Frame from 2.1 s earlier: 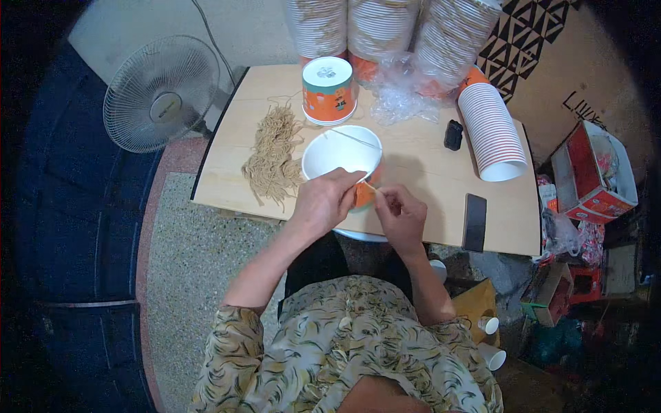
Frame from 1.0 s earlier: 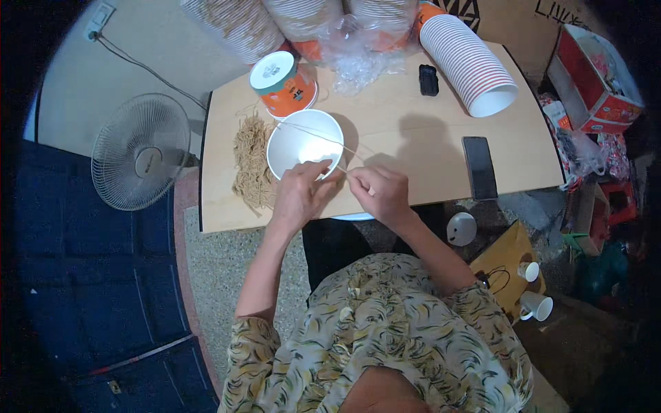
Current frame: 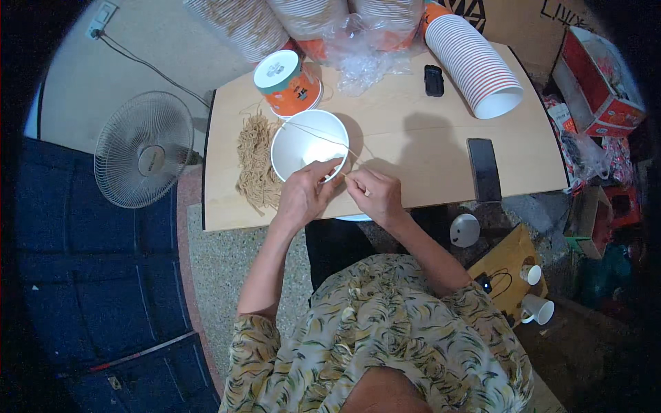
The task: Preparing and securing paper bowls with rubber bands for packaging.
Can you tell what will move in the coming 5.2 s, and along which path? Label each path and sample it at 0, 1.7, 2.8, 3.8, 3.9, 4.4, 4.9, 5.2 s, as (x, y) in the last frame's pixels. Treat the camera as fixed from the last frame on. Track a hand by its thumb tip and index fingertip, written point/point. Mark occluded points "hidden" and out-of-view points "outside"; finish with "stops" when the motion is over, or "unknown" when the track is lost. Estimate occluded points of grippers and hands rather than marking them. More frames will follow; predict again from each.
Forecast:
orange paper bowl with white inside: (310, 147) (337, 166) (344, 166) (342, 160) (346, 159) (353, 158) stops
piece of tan twine: (333, 141) (329, 167) (353, 156) (340, 182) stops
left hand: (336, 181)/(337, 162) (334, 180)/(342, 181) (339, 192)/(348, 188) (332, 193)/(336, 186) (332, 191)/(335, 182) (332, 189)/(330, 182) stops
right hand: (351, 181)/(356, 182) (330, 152)/(323, 150) (359, 186)/(359, 177) (343, 174)/(345, 178) (341, 175)/(344, 178) (340, 180)/(345, 183) stops

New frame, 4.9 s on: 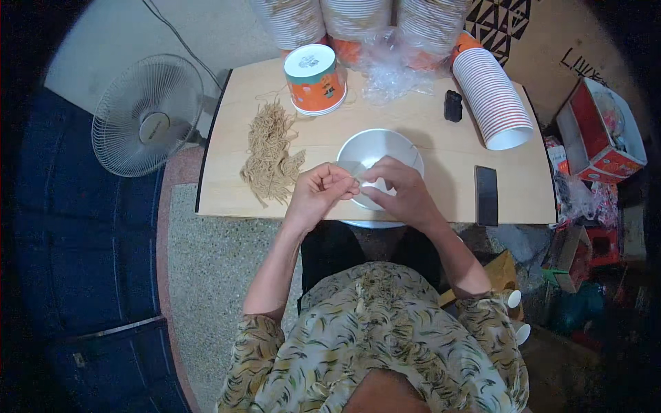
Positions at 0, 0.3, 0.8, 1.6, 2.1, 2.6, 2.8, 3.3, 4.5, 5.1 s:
piece of tan twine: (358, 181) (360, 180) (361, 182) (365, 183) (368, 185) (365, 185) (365, 185) (368, 187) (370, 182) (371, 188)
left hand: (350, 180)/(352, 179) (354, 182)/(355, 179) (355, 184)/(355, 181) (360, 187)/(361, 183) (360, 188)/(361, 184) (361, 189)/(362, 185) (360, 190)/(361, 186) (360, 188)/(360, 182) (363, 188)/(364, 180) (361, 191)/(364, 186)
right hand: (367, 187)/(369, 179) (367, 186)/(370, 182) (366, 186)/(371, 186) (368, 183)/(371, 184) (378, 179)/(376, 183) (372, 187)/(368, 182) (370, 190)/(367, 183) (370, 184)/(371, 184) (372, 179)/(374, 183) (378, 184)/(383, 180)

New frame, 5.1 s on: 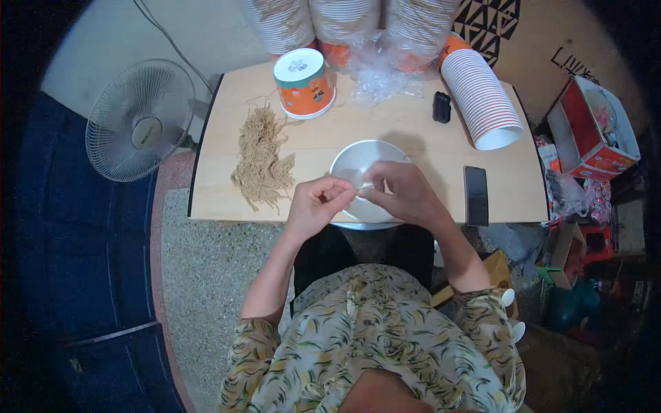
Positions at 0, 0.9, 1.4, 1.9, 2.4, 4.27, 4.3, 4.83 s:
orange paper bowl with white inside: (370, 178) (391, 160) (308, 66) (305, 67) (321, 72) (311, 74) stops
orange paper bowl with white inside: hidden hidden hidden hidden hidden (425, 122) (413, 123) (384, 123)
left hand: (351, 193)/(353, 189) (351, 168)/(353, 160) (270, 77)/(273, 83) (297, 50)/(286, 41) (335, 63)/(319, 46) (409, 207)/(412, 201) (399, 209)/(402, 203) (261, 188)/(260, 190)
right hand: (367, 186)/(371, 183) (413, 121)/(413, 118) (373, 96)/(370, 80) (406, 176)/(404, 171) (405, 179)/(404, 173) (443, 164)/(442, 159) (430, 163)/(428, 157) (336, 198)/(332, 191)

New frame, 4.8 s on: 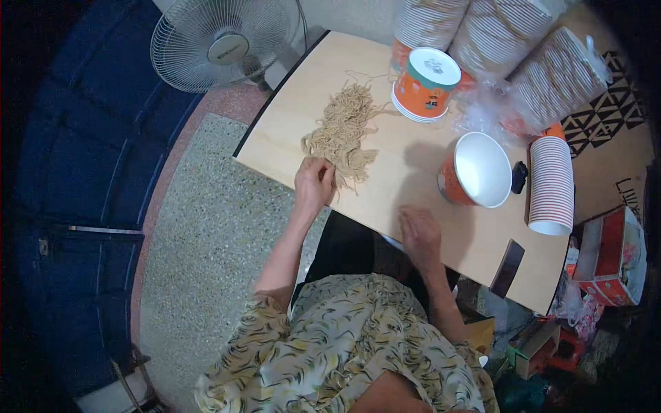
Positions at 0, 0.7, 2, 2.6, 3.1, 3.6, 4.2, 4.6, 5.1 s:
piece of tan twine: hidden (373, 186) (453, 273) (424, 263) (425, 265) (430, 268) (423, 281) (428, 280) (455, 274)
left hand: (332, 167)/(330, 167) (363, 183)/(371, 167) (440, 270)/(451, 258) (418, 262)/(425, 251) (416, 266)/(422, 258) (418, 266)/(422, 266) (418, 281)/(422, 279) (425, 276)/(426, 277) (460, 207)/(469, 201)
right hand: (406, 217)/(406, 210) (374, 201)/(371, 203) (459, 279)/(459, 272) (447, 274)/(446, 255) (450, 272)/(444, 253) (447, 275)/(442, 264) (426, 284)/(427, 280) (429, 285)/(429, 284) (456, 276)/(455, 275)

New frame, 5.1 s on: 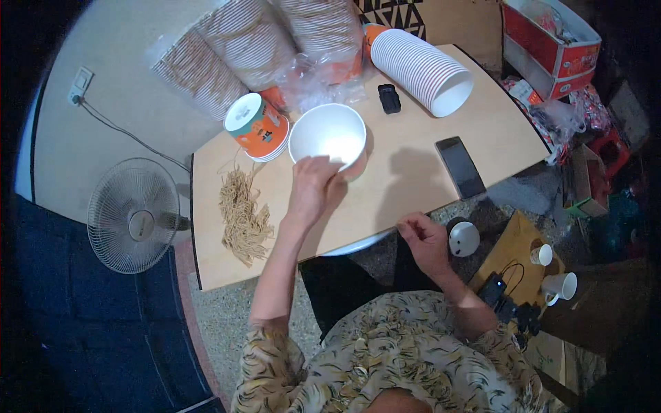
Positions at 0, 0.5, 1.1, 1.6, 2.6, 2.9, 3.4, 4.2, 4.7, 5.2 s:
orange paper bowl with white inside: (327, 140) (328, 173) (325, 185) (326, 186) (324, 178) stops
piece of tan twine: (397, 226) (344, 208) (348, 225) (350, 225) (370, 206) (363, 233) (361, 244) (359, 197) (357, 197) (353, 184)
left hand: (335, 178)/(335, 167) (303, 163)/(298, 141) (310, 160)/(313, 149) (314, 157)/(314, 148) (324, 225)/(318, 199) (351, 239)/(352, 227) (352, 239)/(351, 240) (346, 194)/(350, 188) (346, 195)/(350, 192) (347, 186)/(349, 183)
right hand: (398, 227)/(400, 226) (356, 211)/(356, 207) (347, 227)/(347, 223) (346, 230)/(351, 226) (376, 208)/(374, 213) (368, 236)/(366, 239) (370, 247)/(371, 248) (367, 206)/(373, 203) (364, 202)/(368, 202) (360, 190)/(359, 181)

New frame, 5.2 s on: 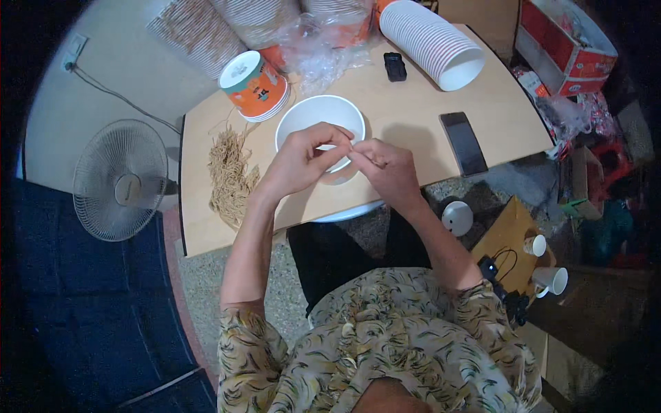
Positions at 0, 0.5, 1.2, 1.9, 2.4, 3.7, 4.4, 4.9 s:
orange paper bowl with white inside: (320, 137) (304, 141) (304, 154) stops
piece of tan twine: (350, 148) (365, 146) (365, 128) (370, 133) (370, 143) (350, 149) (350, 153) (352, 146)
left hand: (344, 148)/(346, 146) (355, 161)/(359, 135) (375, 112)/(383, 136) (352, 137)/(358, 142) (353, 155)/(357, 151) (348, 160)/(344, 147) (339, 159)/(340, 151) (336, 146)/(340, 141)
right hand: (357, 154)/(356, 145) (375, 143)/(371, 141) (368, 123)/(364, 117) (383, 125)/(382, 127) (382, 136)/(380, 139) (355, 144)/(358, 148) (357, 146)/(356, 153) (363, 150)/(363, 141)

